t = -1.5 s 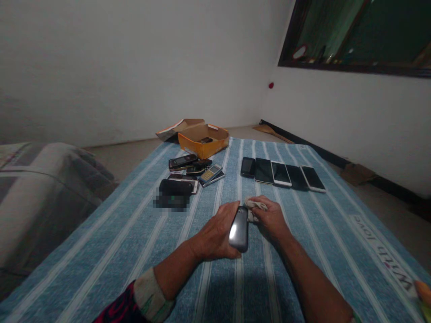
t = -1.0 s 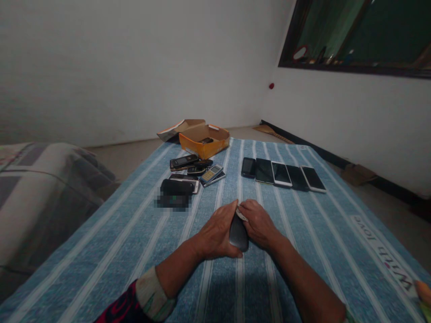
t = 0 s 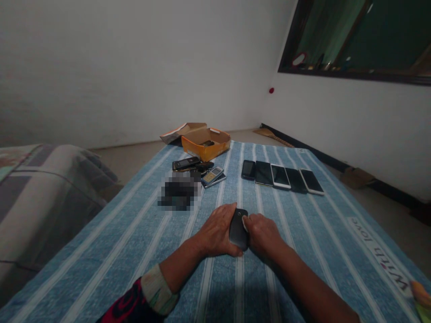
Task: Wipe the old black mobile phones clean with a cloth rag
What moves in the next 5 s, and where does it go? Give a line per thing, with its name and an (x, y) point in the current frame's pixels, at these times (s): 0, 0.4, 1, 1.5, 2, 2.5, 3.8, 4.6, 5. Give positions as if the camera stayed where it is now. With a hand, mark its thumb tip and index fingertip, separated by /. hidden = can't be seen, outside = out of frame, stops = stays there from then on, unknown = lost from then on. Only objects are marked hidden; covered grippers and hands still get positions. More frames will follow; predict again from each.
black mobile phone: (238, 230) (238, 230) (237, 232) (238, 233) (238, 231) (239, 231) (236, 235) (240, 229) (241, 221)
whitish cloth rag: (244, 222) (242, 214) (241, 212) hidden hidden hidden hidden hidden (254, 222)
left hand: (240, 258)/(241, 205) (241, 259)/(238, 203) (241, 258)/(238, 203) (241, 257)/(239, 202) (241, 257)/(239, 202) (241, 258)/(237, 203) (242, 258)/(237, 203) (240, 258)/(238, 202) (239, 241)/(240, 200)
right hand: (248, 227)/(244, 224) (245, 220)/(240, 217) (241, 217)/(238, 215) (241, 217)/(237, 212) (245, 222)/(241, 217) (248, 224)/(243, 218) (240, 218)/(237, 217) (254, 221)/(250, 221) (248, 207)/(244, 210)

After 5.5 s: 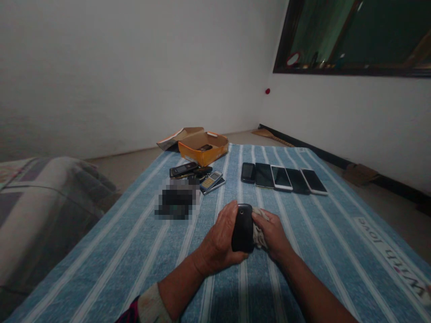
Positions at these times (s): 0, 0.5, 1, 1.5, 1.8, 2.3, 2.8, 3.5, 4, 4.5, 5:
black mobile phone: (243, 228) (247, 232) (248, 234) (247, 232) (246, 231) (245, 230) (245, 231) (244, 230) (240, 237) (238, 236) (237, 238)
whitish cloth rag: (259, 230) (260, 223) (259, 220) (260, 225) (262, 220) (264, 218) (268, 219) (269, 222) (241, 214) (239, 215) (235, 221)
right hand: (251, 213)/(246, 215) (247, 213)/(247, 209) (248, 211)/(247, 212) (253, 207)/(249, 210) (265, 199)/(257, 205) (269, 204)/(261, 201) (266, 203)/(261, 206) (265, 205)/(261, 205) (243, 219)/(237, 220) (240, 229)/(235, 225) (239, 229)/(231, 221)

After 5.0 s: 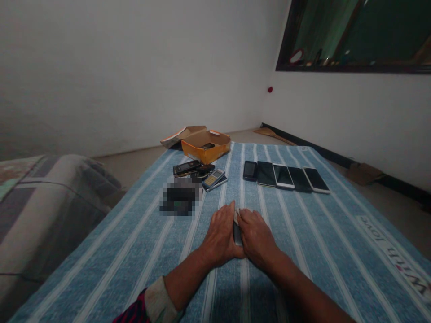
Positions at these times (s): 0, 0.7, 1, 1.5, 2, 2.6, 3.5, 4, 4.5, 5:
black mobile phone: (238, 232) (239, 232) (241, 234) (243, 224) (242, 225) (242, 224) (238, 235) stops
whitish cloth rag: (236, 216) (238, 213) (240, 219) (246, 232) (243, 231) (244, 235) (240, 215) hidden hidden hidden
left hand: (245, 250)/(235, 202) (247, 259)/(239, 202) (244, 260)/(239, 204) (245, 257)/(240, 205) (246, 261)/(241, 206) stops
right hand: (240, 225)/(232, 217) (242, 220)/(232, 214) (246, 228)/(235, 227) (251, 251)/(235, 238) (252, 247)/(238, 235) (249, 250)/(235, 238) (238, 227)/(229, 217) stops

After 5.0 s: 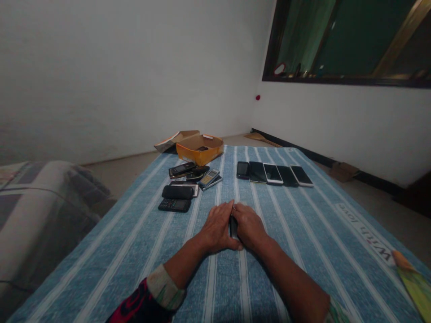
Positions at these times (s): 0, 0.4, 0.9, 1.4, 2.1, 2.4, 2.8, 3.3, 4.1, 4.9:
black mobile phone: (233, 226) (234, 226) (233, 227) (234, 231) (235, 228) (238, 215) (234, 226) (234, 224) (236, 216) (233, 222)
whitish cloth rag: hidden hidden hidden hidden (236, 211) (237, 224) (236, 207) (237, 211) (239, 218) (236, 207)
left hand: (241, 251)/(236, 202) (242, 251)/(236, 202) (243, 253)/(235, 201) (242, 251)/(235, 199) (243, 250)/(237, 203) (241, 247)/(237, 203) (242, 250)/(237, 203) (242, 248)/(236, 201) (241, 239)/(236, 202) (238, 237)/(236, 201)
right hand: (233, 219)/(226, 211) (233, 218)/(226, 211) (231, 216)/(224, 211) (228, 222)/(221, 210) (234, 226)/(227, 211) (239, 239)/(229, 231) (237, 221)/(229, 209) (236, 211)/(230, 208) (240, 229)/(235, 220) (235, 218)/(229, 209)

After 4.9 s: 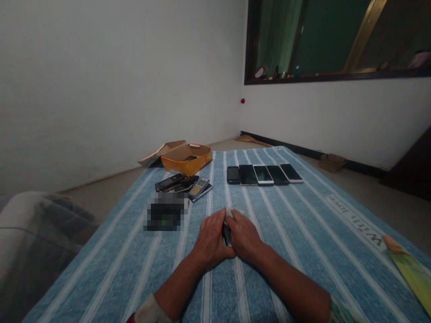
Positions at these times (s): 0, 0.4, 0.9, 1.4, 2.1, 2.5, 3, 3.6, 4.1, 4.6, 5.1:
black mobile phone: (227, 232) (229, 225) (228, 230) (228, 231) (229, 224) (229, 224) (229, 224) (228, 226) (228, 226) (227, 227) (226, 234)
whitish cloth rag: (229, 215) (232, 228) (230, 224) (230, 220) (231, 227) (232, 230) (232, 230) (229, 225) (229, 224) (228, 222) (227, 217)
right hand: (229, 227)/(223, 219) (236, 245)/(228, 233) (230, 238)/(225, 225) (232, 232)/(224, 223) (236, 243)/(229, 231) (236, 245)/(230, 234) (238, 245)/(231, 234) (233, 237)/(227, 230) (232, 236)/(226, 230) (229, 234)/(225, 228) (225, 226)/(220, 214)

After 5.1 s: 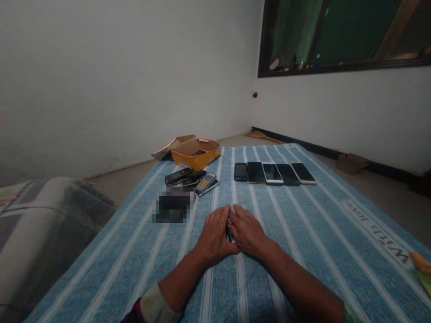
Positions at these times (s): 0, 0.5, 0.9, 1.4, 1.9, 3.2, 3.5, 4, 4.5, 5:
black mobile phone: (230, 231) (230, 237) (230, 238) (230, 239) (231, 238) hidden (233, 219) (233, 218) (233, 217) (229, 221)
whitish cloth rag: (231, 214) hidden hidden hidden hidden (231, 216) (232, 229) (231, 228) (230, 230) (227, 237)
left hand: (238, 244)/(232, 206) (238, 247)/(229, 205) (241, 253)/(227, 203) (244, 258)/(228, 203) (243, 256)/(235, 210) (236, 245)/(232, 210) (235, 239)/(233, 211) (239, 245)/(234, 210) (237, 243)/(234, 210) (233, 258)/(234, 211)
right hand: (229, 223)/(225, 210) (226, 225)/(219, 220) (223, 220)/(218, 217) (223, 217)/(219, 216) (232, 213)/(231, 216) (231, 234)/(220, 222) (232, 249)/(220, 240) (231, 245)/(224, 233) (231, 245)/(223, 234) (233, 254)/(223, 243)

